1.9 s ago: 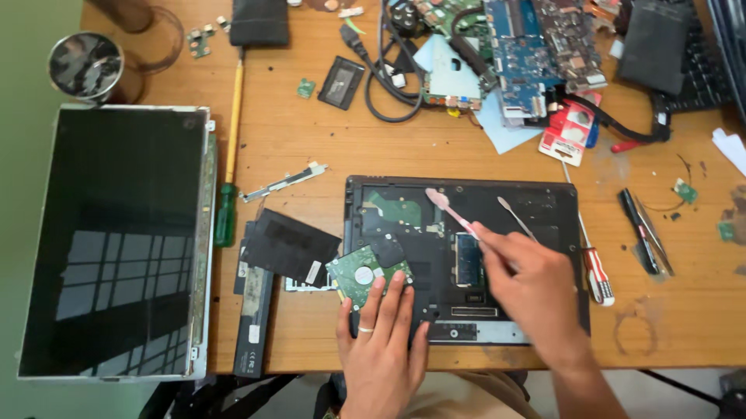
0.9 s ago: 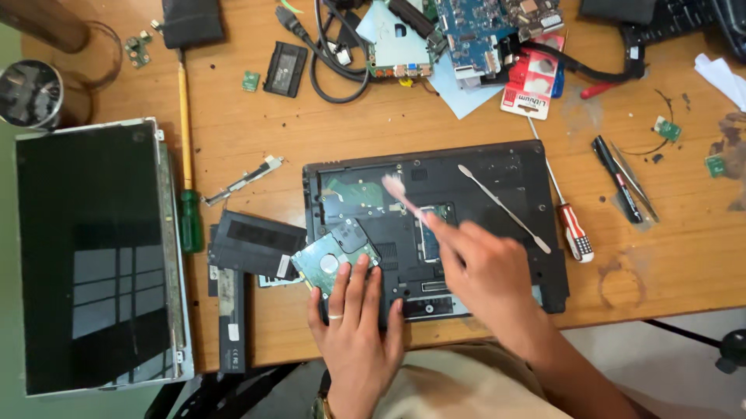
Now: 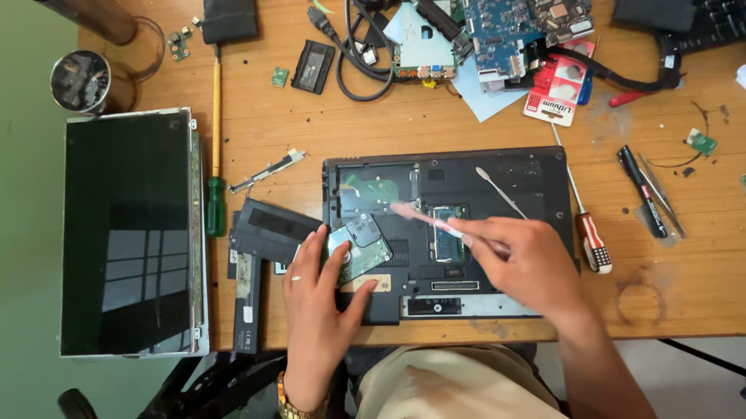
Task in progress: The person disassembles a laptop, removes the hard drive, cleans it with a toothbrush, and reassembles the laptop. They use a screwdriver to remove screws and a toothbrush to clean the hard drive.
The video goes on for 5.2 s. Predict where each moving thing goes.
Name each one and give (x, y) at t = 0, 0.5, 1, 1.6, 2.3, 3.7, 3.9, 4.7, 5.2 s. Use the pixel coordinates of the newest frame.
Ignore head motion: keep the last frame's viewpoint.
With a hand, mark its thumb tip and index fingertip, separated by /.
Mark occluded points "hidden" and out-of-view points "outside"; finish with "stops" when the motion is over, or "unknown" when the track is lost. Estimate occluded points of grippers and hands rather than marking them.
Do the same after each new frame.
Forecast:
pink and white toothbrush: (449, 229) (598, 201) (626, 195) (613, 198) stops
laptop hard drive: (357, 248) (350, 258) (368, 244) (399, 261) (361, 205) (359, 196) (365, 197) (368, 193) (363, 197)
left hand: (373, 279)/(344, 243) (359, 275)/(323, 242) (337, 248)/(376, 224) (375, 276)/(375, 235) (359, 237)/(349, 175) (415, 259)/(352, 211) (410, 258)/(351, 212) (374, 220)/(339, 190) (369, 250)/(323, 215)
right hand: (477, 223)/(475, 214) (611, 212)/(612, 195) (597, 231)/(609, 214) (435, 270)/(430, 258) (422, 268)/(422, 240) (417, 269)/(416, 249) stops

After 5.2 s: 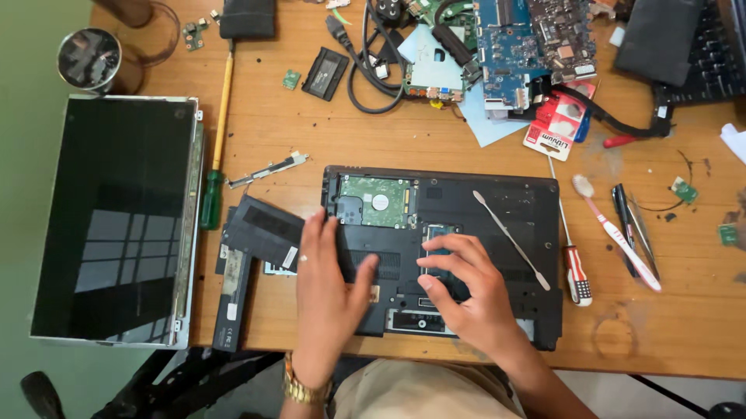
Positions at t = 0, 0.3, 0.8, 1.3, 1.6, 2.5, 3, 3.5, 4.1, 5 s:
laptop hard drive: (373, 201) (373, 201) (380, 213) (383, 211) (386, 214) (382, 207) (384, 202) (389, 200) (385, 207) (385, 207)
black plastic drive cover: (268, 232) (268, 232) (268, 232) (268, 232) (268, 232) (268, 232) (268, 232) (268, 232) (278, 244) (413, 285)
left hand: (372, 256)/(331, 216) (388, 281)/(342, 235) (388, 280)/(343, 236) (391, 282)/(347, 237) (392, 281)/(349, 239) (391, 282)/(348, 240) (389, 280)/(345, 238) (387, 277)/(342, 237) (291, 266)/(244, 253) (420, 323)/(422, 289)
right hand: (423, 281)/(423, 264) (394, 264)/(386, 244) (374, 195)/(346, 203) (379, 196)/(347, 203) (374, 199)/(350, 204) (423, 191)/(395, 185) (399, 170)/(409, 156) (399, 199)/(418, 170) (441, 319)/(440, 286) (428, 290)/(421, 278)

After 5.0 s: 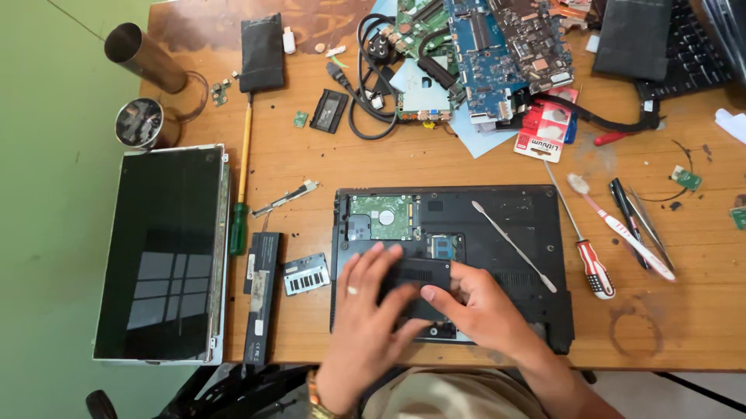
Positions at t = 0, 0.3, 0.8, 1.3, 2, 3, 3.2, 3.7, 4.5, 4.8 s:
black plastic drive cover: (408, 285) (402, 261) (380, 210) (382, 214) (390, 219) (402, 215) (405, 214) (404, 212) (400, 216) (400, 218)
left hand: (418, 320)/(414, 287) (394, 300)/(396, 243) (373, 242)/(383, 201) (371, 236)/(380, 198) (347, 195)/(346, 170) (386, 277)/(370, 243) (385, 276)/(372, 243) (362, 275)/(342, 256) (370, 277)/(337, 236) (403, 284)/(375, 246)
right hand: (426, 292)/(420, 283) (439, 274)/(426, 271) (452, 277)/(438, 266) (446, 288)/(440, 271) (402, 240)/(420, 177) (405, 230)/(407, 195) (407, 225)/(429, 178) (414, 218)/(431, 183) (411, 217)/(429, 188) (409, 215)/(425, 188)

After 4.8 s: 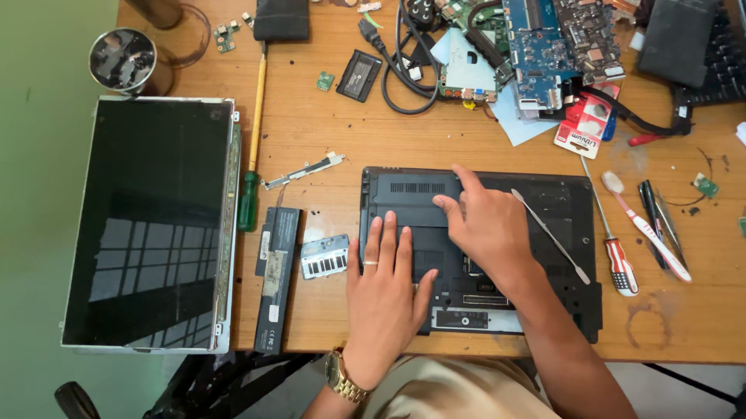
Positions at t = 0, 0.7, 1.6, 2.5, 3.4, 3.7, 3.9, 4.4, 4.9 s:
screwdriver with stars-and-stripes handle: (614, 249) (614, 249) (614, 249) (639, 244) (530, 215) (523, 216) (518, 213) (505, 200) (493, 188)
left hand: (432, 271)/(404, 229) (453, 256)/(432, 206) (437, 213)/(423, 165) (436, 215)/(431, 177) (430, 224)/(450, 214) (429, 224)/(452, 216) (426, 223)/(452, 215) (431, 216)/(434, 186) (431, 216)/(438, 184)
right hand: (437, 198)/(455, 170) (450, 180)/(458, 167) (466, 215)/(448, 178) (640, 271)/(664, 274) (536, 215)/(566, 189) (526, 216)/(553, 191) (515, 211)/(536, 185) (473, 200)/(464, 171) (524, 208)/(496, 166)

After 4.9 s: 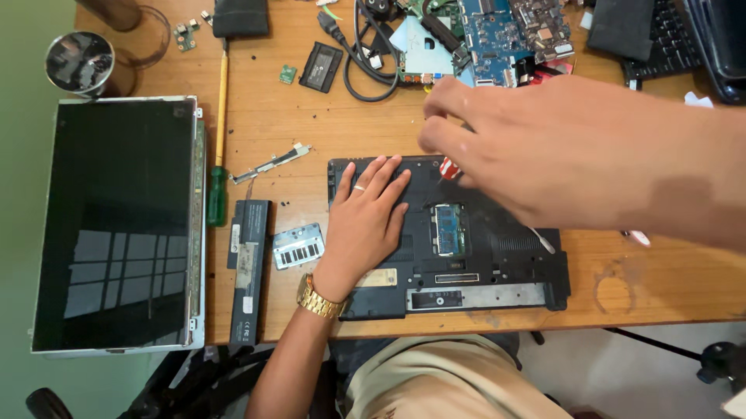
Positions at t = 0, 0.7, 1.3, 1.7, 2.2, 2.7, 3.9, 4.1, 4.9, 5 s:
screwdriver with stars-and-stripes handle: (449, 169) hidden hidden (449, 163) (449, 175) (452, 172) (394, 150) (392, 143) (382, 117) (390, 110)
left hand: (402, 206)/(406, 174) (402, 204)/(408, 172) (429, 211)/(422, 181) (430, 206)/(429, 191) (434, 206)/(432, 198) (347, 194)/(351, 178) (377, 248)/(347, 214) (376, 249)/(344, 214) (377, 248)/(351, 214) (377, 248)/(351, 215)
right hand: (480, 187)/(452, 148) (475, 179)/(487, 145) (452, 184)/(491, 137) (486, 187)/(530, 142) (458, 205)/(480, 155) (477, 180)/(470, 150) (343, 192)/(360, 161) (340, 184)/(362, 157) (363, 142)/(391, 113) (386, 136)/(413, 91)

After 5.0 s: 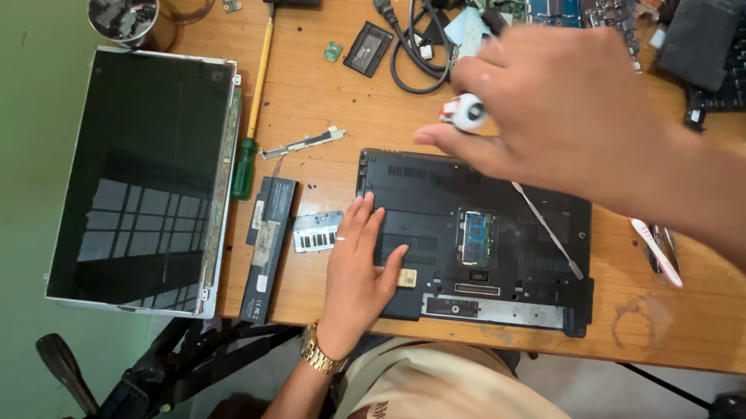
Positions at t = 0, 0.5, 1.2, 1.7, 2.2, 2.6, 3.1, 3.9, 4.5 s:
screwdriver with stars-and-stripes handle: (456, 114) (510, 195) (511, 187) (477, 201) (496, 187) (485, 202) (495, 193) (495, 181) (493, 191)
left hand: (402, 249)/(380, 211) (403, 249)/(382, 215) (401, 249)/(382, 215) (403, 251)/(385, 217) (404, 247)/(384, 215) (402, 232)/(385, 205) (415, 222)/(416, 165) (404, 190)/(414, 159) (376, 194)/(379, 150)
right hand: (443, 140)/(480, 96) (494, 208)/(519, 181) (533, 207)/(538, 171) (525, 206)/(544, 163) (510, 225)/(546, 178) (511, 222)/(512, 182) (511, 227)/(540, 185) (510, 213)/(520, 173) (524, 205)/(497, 180)

